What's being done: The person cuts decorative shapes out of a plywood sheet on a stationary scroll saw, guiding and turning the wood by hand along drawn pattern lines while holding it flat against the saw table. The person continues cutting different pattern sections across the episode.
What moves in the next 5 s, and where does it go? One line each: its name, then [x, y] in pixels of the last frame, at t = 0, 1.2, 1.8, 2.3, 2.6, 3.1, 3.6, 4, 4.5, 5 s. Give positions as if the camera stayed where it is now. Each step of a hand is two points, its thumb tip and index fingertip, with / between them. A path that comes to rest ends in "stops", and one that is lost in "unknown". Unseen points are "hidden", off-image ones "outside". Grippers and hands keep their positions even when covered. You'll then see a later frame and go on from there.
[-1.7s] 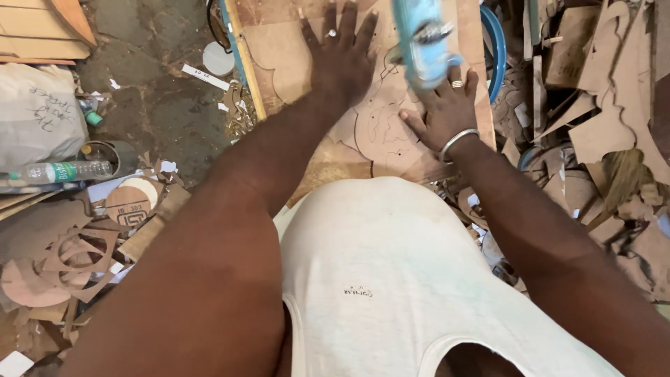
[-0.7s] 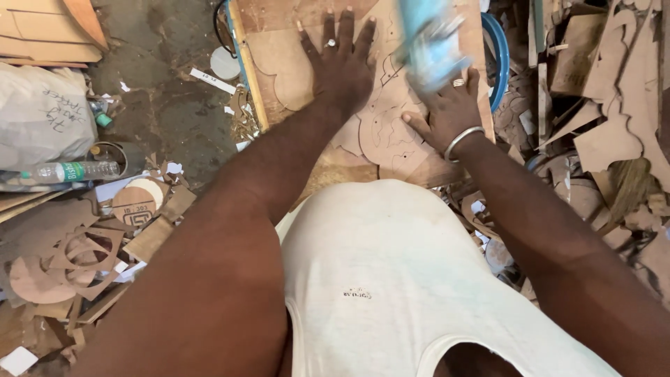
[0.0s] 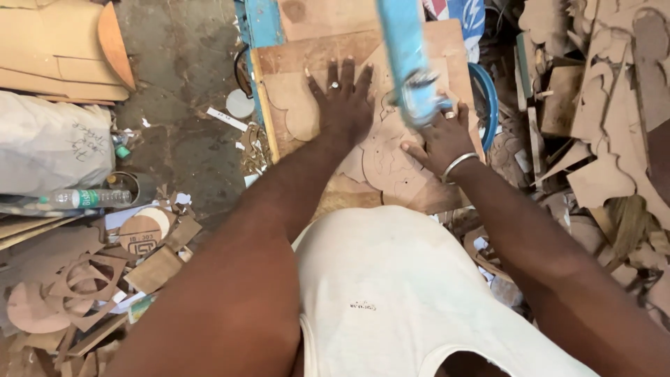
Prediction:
left hand: [373, 96]/[368, 65] [370, 102]/[368, 69] [369, 100]/[368, 68] [367, 100]/[366, 68] [368, 100]/[366, 69] [368, 99]/[364, 67] [367, 100]/[361, 68] [366, 101]/[362, 69] [364, 103]/[358, 72] [371, 127]/[357, 83]
right hand: [404, 147]/[409, 118] [404, 145]/[404, 107] [402, 142]/[407, 120] [402, 139]/[402, 108] [400, 141]/[400, 105] [403, 136]/[404, 102] [404, 134]/[400, 103] [402, 136]/[398, 100] [398, 138]/[399, 102] [400, 146]/[410, 119]

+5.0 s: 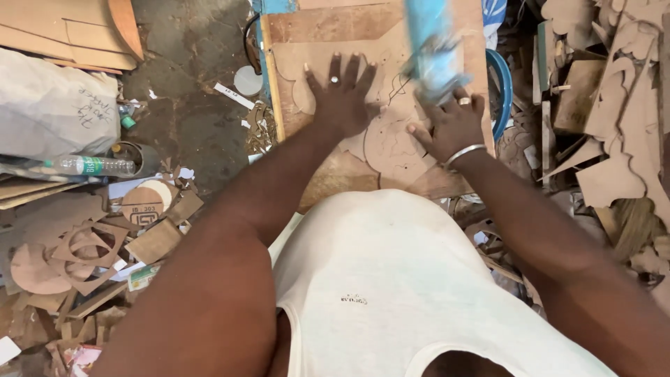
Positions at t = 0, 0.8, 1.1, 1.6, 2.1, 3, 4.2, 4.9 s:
patterned plywood sheet: [372, 110] [378, 106] [378, 106] [384, 97] [383, 99] [392, 94] [389, 105] [392, 96]
left hand: [382, 108]/[370, 61] [376, 93]/[373, 59] [382, 105]/[375, 59] [395, 80]/[395, 36] [402, 83]/[406, 45] [417, 86]/[431, 53] [409, 86]/[411, 50] [419, 85]/[434, 57]
right hand: [411, 130]/[423, 102] [421, 108]/[429, 81] [421, 123]/[436, 90] [418, 176]/[423, 150] [415, 142]/[426, 111] [411, 158]/[421, 125] [433, 156]/[434, 128] [407, 171]/[418, 142]

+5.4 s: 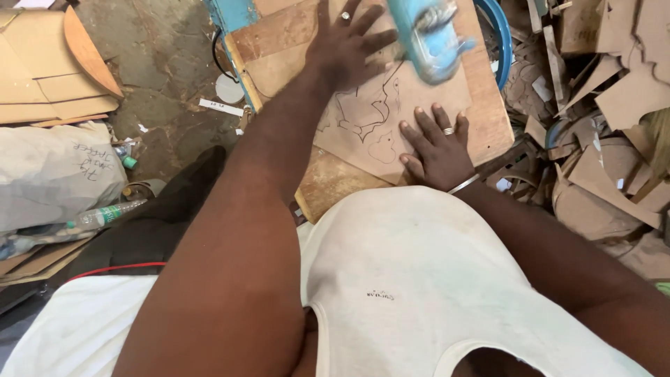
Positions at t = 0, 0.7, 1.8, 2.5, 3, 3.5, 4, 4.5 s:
left hand: [384, 66]/[393, 33] [381, 61]/[378, 24] [378, 57]/[372, 20] [371, 56]/[358, 19] [366, 56]/[349, 21] [362, 57]/[347, 23] [359, 56]/[343, 22] [358, 53]/[340, 21]
right hand: [403, 157]/[404, 124] [402, 121]/[409, 86] [401, 114]/[405, 78] [404, 105]/[402, 70] [406, 97]/[401, 64] [405, 94]/[399, 63] [406, 93]/[399, 59] [406, 88]/[396, 54]

